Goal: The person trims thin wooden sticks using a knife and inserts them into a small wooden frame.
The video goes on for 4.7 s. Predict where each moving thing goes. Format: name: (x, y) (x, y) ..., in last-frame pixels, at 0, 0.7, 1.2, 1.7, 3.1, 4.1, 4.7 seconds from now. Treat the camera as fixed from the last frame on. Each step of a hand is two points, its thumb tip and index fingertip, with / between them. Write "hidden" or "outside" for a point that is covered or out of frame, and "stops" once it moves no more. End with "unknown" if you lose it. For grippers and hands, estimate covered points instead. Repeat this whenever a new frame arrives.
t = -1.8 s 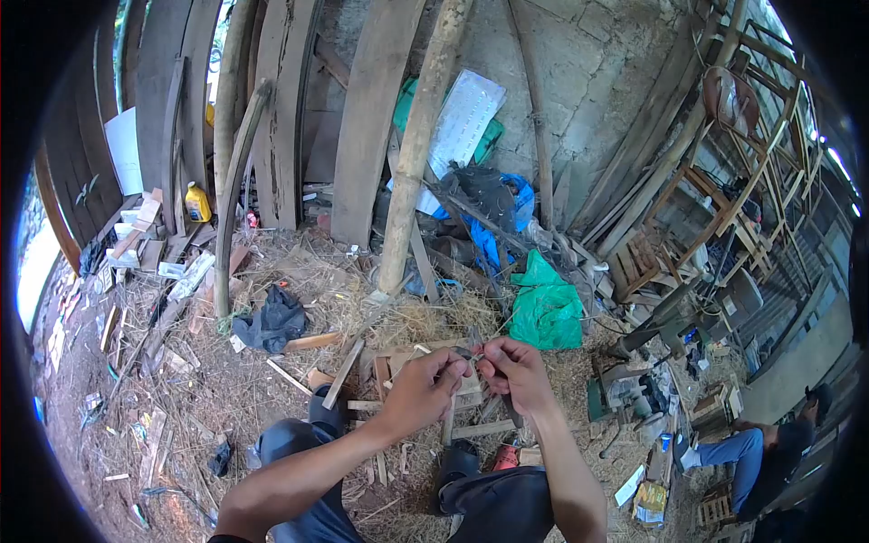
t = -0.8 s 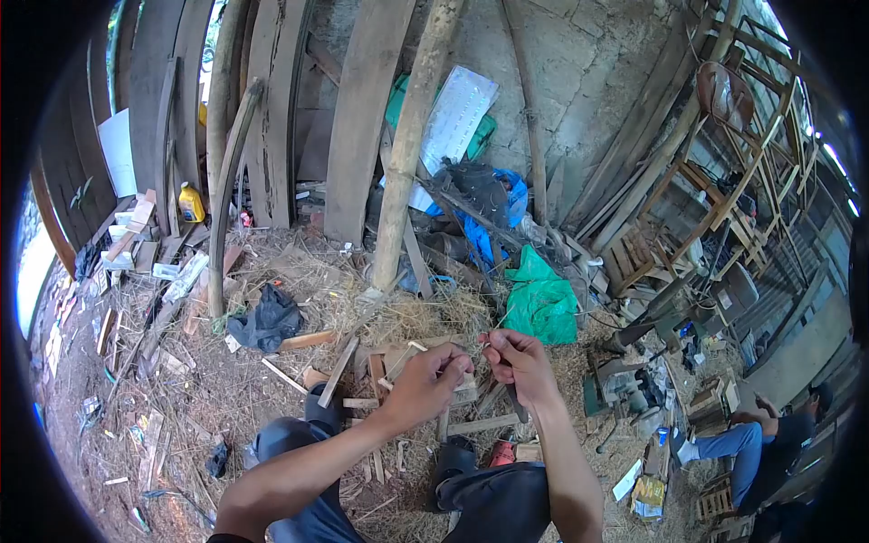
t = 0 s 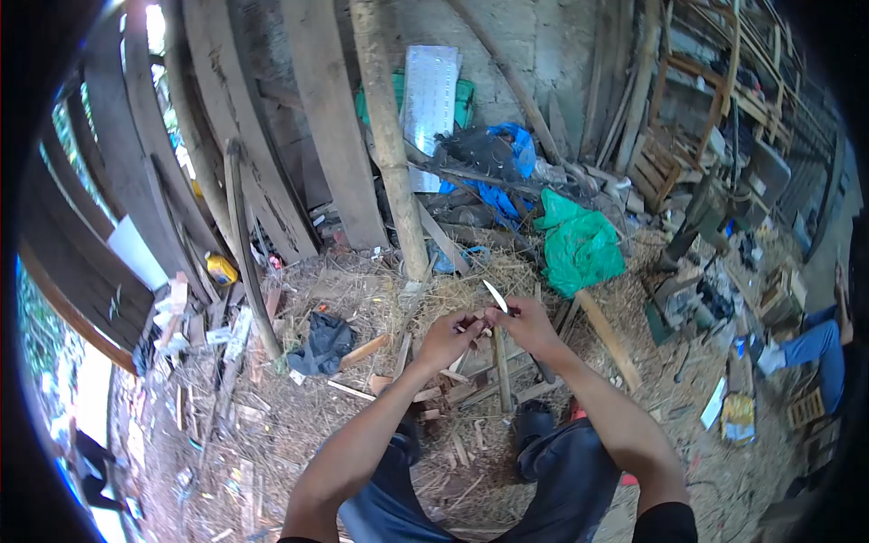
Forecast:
knife with dark handle: (516, 322) (530, 326) (527, 289) (565, 281) hidden (525, 312) (548, 297)
thin wooden stick: (486, 326) hidden hidden (554, 274) hidden (530, 288) (513, 293)
small wooden frame with thin bars: (458, 362) (470, 346) (471, 327) (441, 310) (435, 330) (431, 338) (430, 338)
left hand: (482, 323)/(480, 325) (461, 360)/(440, 339) (468, 337)/(463, 332) (461, 323)/(464, 307) (460, 349)/(463, 324) stops
right hand: (491, 313)/(495, 315) (515, 324)/(523, 325) (516, 294)/(518, 300) (540, 279)/(535, 284) unknown

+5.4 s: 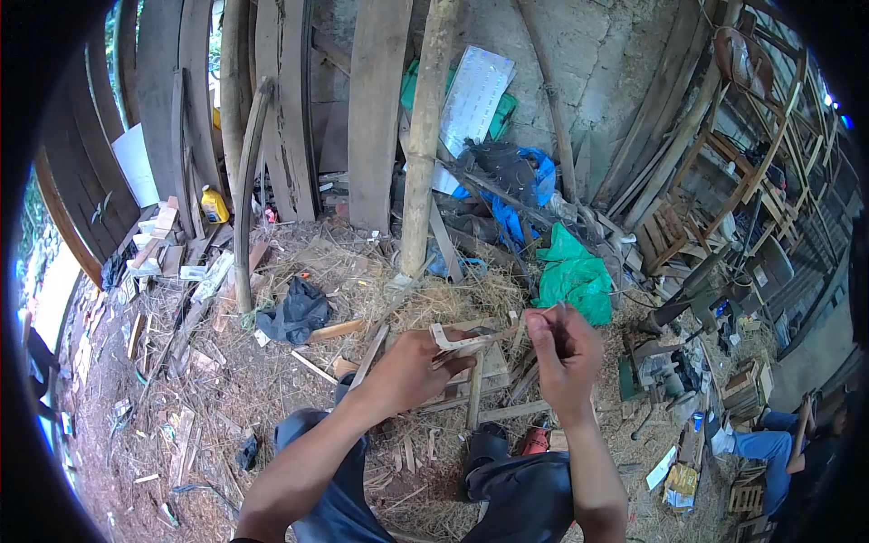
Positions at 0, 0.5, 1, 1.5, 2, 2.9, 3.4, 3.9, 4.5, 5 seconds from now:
knife with dark handle: (561, 330) (555, 327) (549, 323) (534, 333) (493, 348) (541, 331) (529, 347) (522, 342) (518, 340) (516, 337)
thin wooden stick: (516, 327) (513, 330) (521, 326) (505, 325) (485, 305) (555, 286) (552, 297) (547, 303) stops
small wooden frame with thin bars: (460, 342) (462, 342) (460, 343) (444, 330) (453, 321) (510, 288) (505, 285) (507, 290) stops
left hand: (460, 365)/(471, 345) (471, 368)/(473, 344) (458, 369)/(467, 353) (462, 337)/(469, 321) (462, 331)/(453, 295) (459, 327)/(466, 308) (447, 320)/(451, 295) stops
right hand: (537, 320)/(535, 319) (528, 321)/(531, 329) (523, 323)/(530, 337) (512, 329)/(513, 329) (466, 354)/(471, 347) (519, 314)/(519, 304) (496, 332)/(496, 329) (484, 333)/(484, 327) stops

